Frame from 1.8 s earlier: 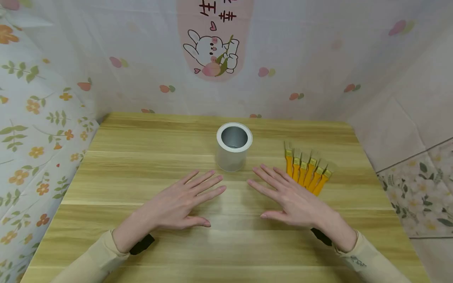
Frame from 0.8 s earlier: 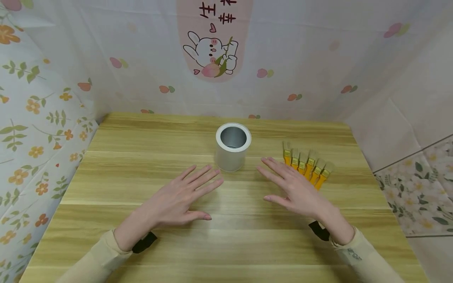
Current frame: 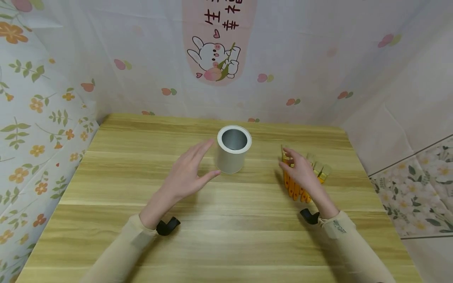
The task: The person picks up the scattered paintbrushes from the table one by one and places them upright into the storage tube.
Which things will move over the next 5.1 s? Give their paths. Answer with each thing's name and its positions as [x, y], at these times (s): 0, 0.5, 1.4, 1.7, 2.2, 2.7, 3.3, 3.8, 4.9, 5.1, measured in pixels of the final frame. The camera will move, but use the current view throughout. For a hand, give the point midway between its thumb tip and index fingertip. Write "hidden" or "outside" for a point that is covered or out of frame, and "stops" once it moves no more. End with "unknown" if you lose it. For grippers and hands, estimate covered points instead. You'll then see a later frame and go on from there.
white cylindrical storage tube: [233, 149] [234, 149] [233, 151] [234, 155] [237, 165] [238, 169] stops
orange-handled paintbrush: [285, 166] [285, 165] [284, 155] [287, 136] [273, 134] [252, 153] [234, 166] stops
orange-handled paintbrush: [292, 186] [292, 186] [292, 186] [292, 186] [292, 186] [292, 186] [292, 186] [292, 186] [290, 170] [289, 168]
left hand: [220, 157] [225, 146] [232, 148] [234, 152] [236, 162] [236, 166] stops
right hand: [285, 155] [286, 158] [288, 151] [292, 133] [282, 133] [260, 149] [264, 150] [296, 149] [294, 165] [293, 163]

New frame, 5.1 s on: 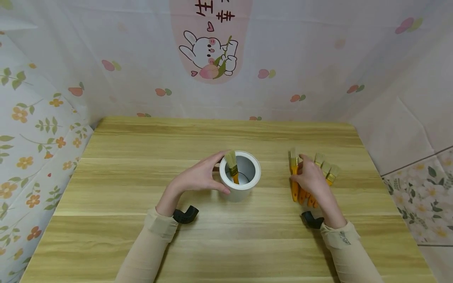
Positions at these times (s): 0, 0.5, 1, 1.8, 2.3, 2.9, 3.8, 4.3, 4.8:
orange-handled paintbrush: [294, 174] [295, 145] [276, 147] [247, 163] [240, 173] stops
orange-handled paintbrush: [302, 195] [302, 195] [302, 195] [302, 195] [302, 195] [302, 195] [304, 181] [302, 180] [302, 171]
right hand: [299, 164] [301, 139] [286, 141] [257, 158] [272, 146] [311, 150] [313, 164] [307, 171] [306, 163]

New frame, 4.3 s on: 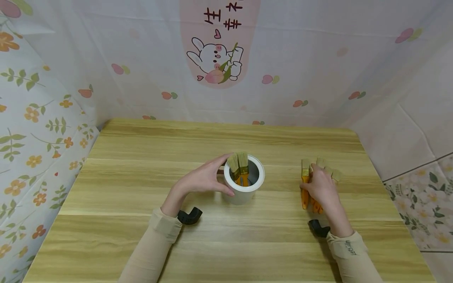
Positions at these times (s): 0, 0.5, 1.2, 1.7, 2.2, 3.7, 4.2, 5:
orange-handled paintbrush: [305, 183] [304, 174] [308, 147] [286, 148] [262, 162] [248, 176] stops
right hand: [309, 175] [308, 167] [314, 142] [294, 145] [274, 156] [306, 151] [323, 154] [328, 161]

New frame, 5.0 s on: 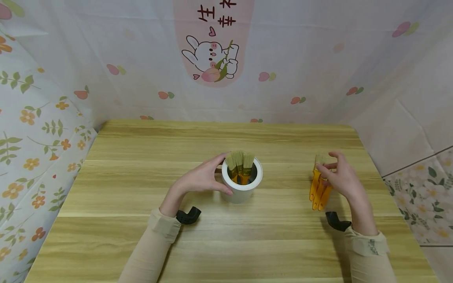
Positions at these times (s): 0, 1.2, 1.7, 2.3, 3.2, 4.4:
orange-handled paintbrush: [316, 178] [313, 177] [312, 171] [310, 140] [257, 163] [236, 176]
right hand: [327, 158] [320, 172] [317, 166] [315, 140] [266, 159] [312, 146]

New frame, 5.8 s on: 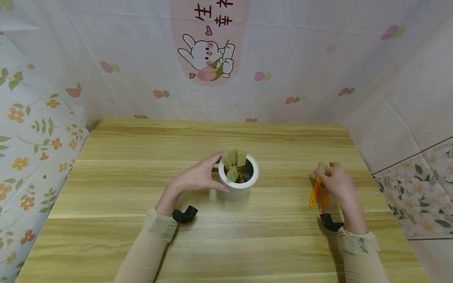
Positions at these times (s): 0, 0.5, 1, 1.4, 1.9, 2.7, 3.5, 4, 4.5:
orange-handled paintbrush: [316, 186] [315, 184] [314, 184] [313, 169] [307, 143] [259, 157] [238, 177] stops
right hand: [327, 166] [324, 175] [322, 174] [322, 157] [316, 138] [272, 149] [289, 146] [319, 149] [336, 151]

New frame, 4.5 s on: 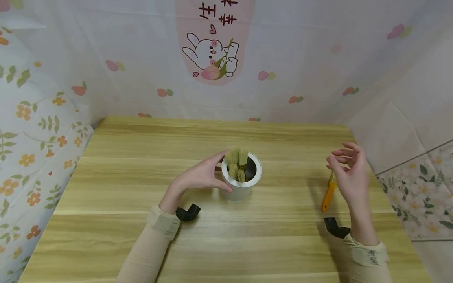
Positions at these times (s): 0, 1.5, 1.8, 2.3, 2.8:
orange-handled paintbrush: [330, 191] [329, 188] [328, 184] [330, 162] [312, 137]
right hand: [339, 151] [339, 179] [340, 175] [338, 155] [322, 134]

